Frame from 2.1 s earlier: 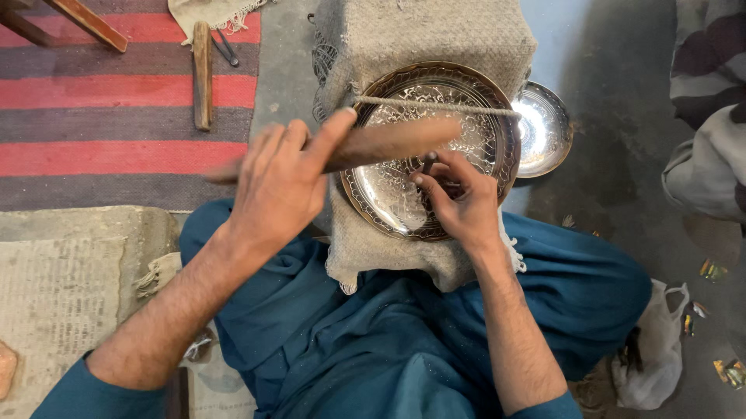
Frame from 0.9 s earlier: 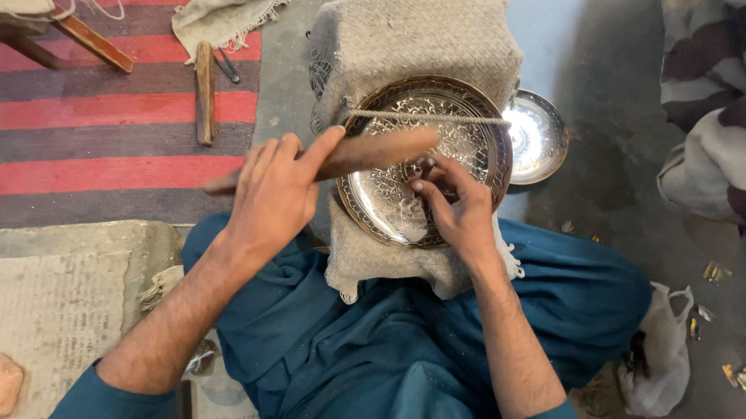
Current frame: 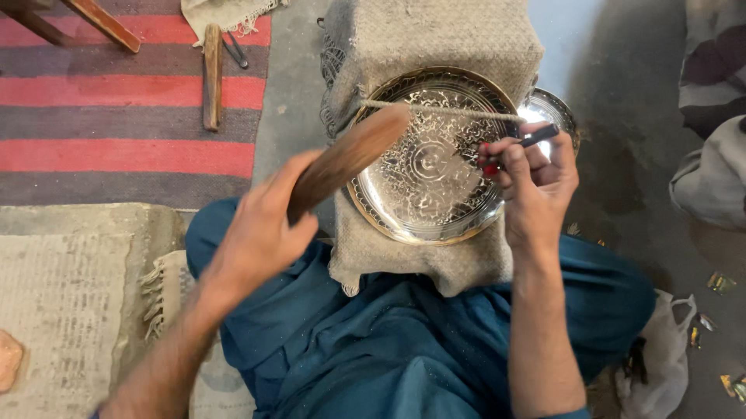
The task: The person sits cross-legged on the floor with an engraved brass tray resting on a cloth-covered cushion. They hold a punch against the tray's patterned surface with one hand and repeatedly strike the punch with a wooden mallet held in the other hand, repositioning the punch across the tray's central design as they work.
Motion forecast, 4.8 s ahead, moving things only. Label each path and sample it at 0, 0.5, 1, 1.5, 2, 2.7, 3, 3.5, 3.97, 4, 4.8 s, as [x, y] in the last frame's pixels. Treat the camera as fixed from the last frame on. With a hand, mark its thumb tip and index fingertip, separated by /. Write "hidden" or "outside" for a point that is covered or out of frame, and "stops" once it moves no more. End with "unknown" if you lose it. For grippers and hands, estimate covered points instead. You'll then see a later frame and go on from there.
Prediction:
wooden stick mallet: [332, 170] [285, 225] [335, 182] [321, 179] [322, 177] [320, 175] [335, 151] [343, 135] [300, 185] [309, 187] [320, 209]
small metal punch: [522, 144] [429, 166] [420, 170] [419, 173] [420, 173] [419, 177] [419, 174] [426, 165] [441, 156] [442, 156] [409, 181]
left hand: [309, 213]/[313, 155] [306, 257]/[293, 230] [321, 223]/[318, 166] [304, 189]/[337, 134] [306, 185]/[342, 138] [298, 180]/[335, 133] [312, 191]/[325, 127] [323, 189]/[327, 107] [289, 209]/[308, 153] [292, 219]/[305, 160] [314, 244]/[301, 193]
right hand: [510, 145]/[524, 129] [423, 183]/[421, 160] [414, 186]/[420, 157] [413, 184]/[419, 158] [414, 185]/[421, 164] [415, 188]/[419, 164] [416, 187]/[417, 159] [419, 181]/[428, 154] [430, 170]/[430, 149] [434, 167]/[433, 147] [412, 193]/[405, 166]

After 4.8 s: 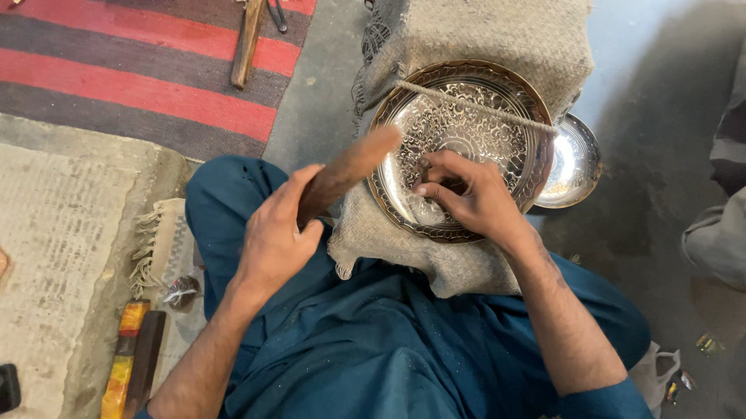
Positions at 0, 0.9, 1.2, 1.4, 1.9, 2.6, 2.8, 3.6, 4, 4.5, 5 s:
wooden stick mallet: [331, 184] [333, 163] [330, 177] [326, 179] [325, 178] [319, 167] [307, 186] [307, 170] [324, 183] [320, 194] [323, 176]
left hand: [317, 217]/[316, 164] [319, 203]/[320, 138] [312, 199]/[329, 143] [309, 196]/[332, 142] [311, 198]/[334, 144] [304, 191]/[314, 133] [294, 202]/[316, 151] [318, 217]/[297, 157] [317, 218]/[314, 156] [307, 212]/[326, 163] [313, 205]/[309, 147]
right hand: [424, 189]/[424, 160] [422, 192]/[423, 162] [422, 191]/[423, 166] [423, 190]/[423, 166] [424, 190]/[422, 167] [420, 191]/[417, 165] [423, 184]/[418, 164] [420, 197]/[417, 168] [418, 197]/[414, 168] [418, 199]/[415, 178] [421, 197]/[415, 172]

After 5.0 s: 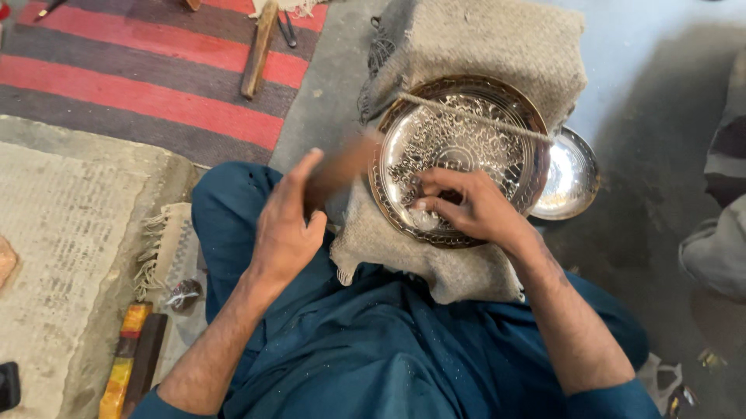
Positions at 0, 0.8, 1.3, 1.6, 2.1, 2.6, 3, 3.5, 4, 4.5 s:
wooden stick mallet: [328, 182] [327, 169] [319, 190] [291, 214] [342, 198] [351, 195] [351, 186] [351, 196] [348, 185] [346, 171]
small metal punch: [418, 191] [423, 185] [445, 169] [462, 176] [441, 179] stops
left hand: [317, 210]/[315, 154] [326, 209]/[313, 147] [301, 223]/[303, 169] [307, 248]/[294, 214] [337, 237]/[326, 190] [333, 217]/[347, 162] [335, 213]/[341, 156] [330, 216]/[351, 165] [335, 212]/[338, 157] [335, 213]/[334, 153]
right hand: [423, 204]/[417, 180] [422, 200]/[421, 173] [447, 178]/[453, 176] [461, 188]/[461, 161] [443, 195]/[434, 167] [440, 195]/[433, 164] [439, 192]/[434, 163] [438, 193]/[436, 170] [439, 194]/[433, 165] [442, 192]/[434, 163]

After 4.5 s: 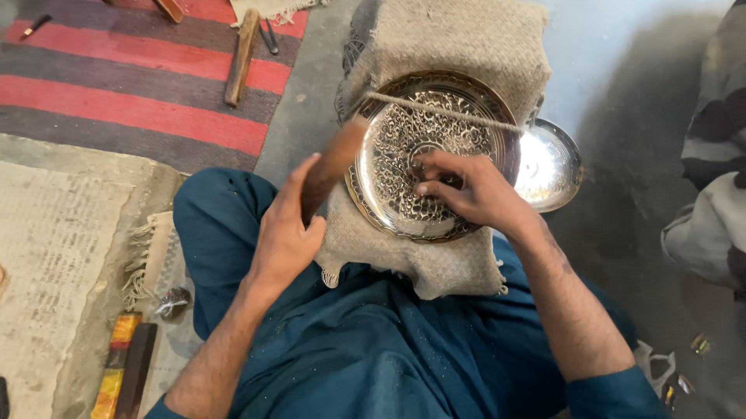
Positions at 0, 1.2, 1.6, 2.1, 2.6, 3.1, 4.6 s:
wooden stick mallet: [326, 172] [340, 186] [341, 184] [340, 184] [332, 193] [335, 179] [343, 168]
small metal punch: [418, 173] [425, 184] [426, 181] [424, 180] [426, 180] [424, 182] [432, 185]
left hand: [318, 214]/[313, 155] [323, 224]/[328, 165] [332, 216]/[333, 153] [324, 209]/[335, 151] [315, 207]/[339, 162] [323, 211]/[322, 152] [320, 206]/[333, 144]
right hand: [423, 189]/[414, 161] [425, 200]/[423, 173] [425, 197]/[423, 170] [424, 197]/[423, 168] [423, 197]/[426, 180] [424, 199]/[422, 169] [430, 204]/[430, 177]

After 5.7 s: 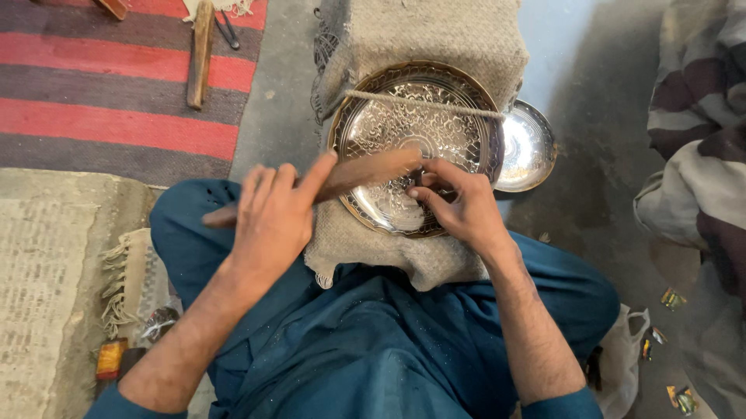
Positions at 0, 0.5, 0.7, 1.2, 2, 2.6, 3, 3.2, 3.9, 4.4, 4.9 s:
wooden stick mallet: [317, 186] [328, 173] [326, 171] [318, 183] [330, 158] [354, 112] [344, 150] [343, 153] [365, 115] [360, 127] [367, 129]
small metal punch: [418, 179] [417, 178] [416, 177] [418, 179] [426, 178] [427, 183] [438, 189] stops
left hand: [303, 198]/[329, 151] [313, 201]/[324, 141] [316, 203]/[321, 143] [302, 199]/[329, 152] [312, 204]/[316, 140] [309, 163]/[353, 113] [317, 184]/[345, 131] [317, 184]/[348, 135] [344, 133]/[404, 94] [334, 156]/[379, 110] [333, 160]/[376, 110]
right hand: [415, 194]/[419, 166] [415, 193]/[419, 167] [415, 193]/[418, 166] [414, 194]/[417, 171] [421, 192]/[428, 167] [422, 194]/[434, 173] [429, 198]/[440, 173] [428, 199]/[441, 180] [425, 201]/[442, 186] [423, 200]/[439, 182] [421, 198]/[438, 180]

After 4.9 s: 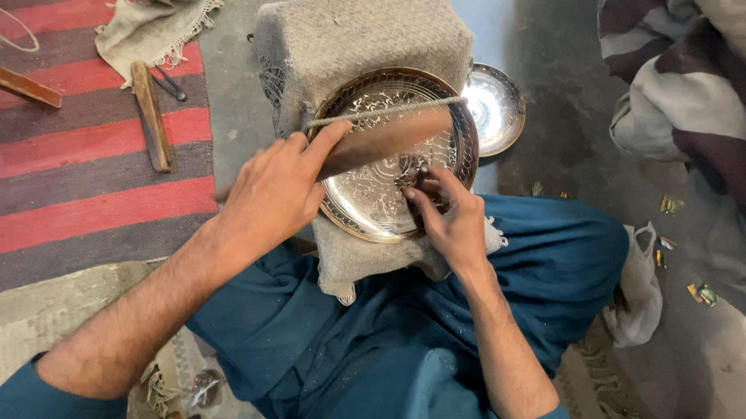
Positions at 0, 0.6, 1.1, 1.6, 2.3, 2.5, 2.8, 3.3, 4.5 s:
wooden stick mallet: [340, 154] [342, 144] [307, 164] [339, 140] [317, 153] [309, 260] [323, 361] [342, 353] [342, 353]
small metal punch: [418, 180] [417, 180] [415, 179] [414, 180] [429, 178] [472, 185] hidden hidden hidden
left hand: [315, 185]/[342, 126] [311, 182]/[329, 122] [298, 169]/[339, 127] [307, 184]/[325, 114] [282, 195]/[296, 135] [283, 296]/[301, 253] [313, 388]/[327, 353] [306, 209]/[303, 204] [312, 175]/[307, 180]
right hand: [410, 192]/[420, 169] [411, 189]/[425, 165] [410, 191]/[419, 163] [408, 191]/[417, 166] [430, 185]/[432, 168] [463, 179]/[466, 171] [430, 204]/[441, 180] [474, 163]/[483, 145] [464, 172]/[466, 180]

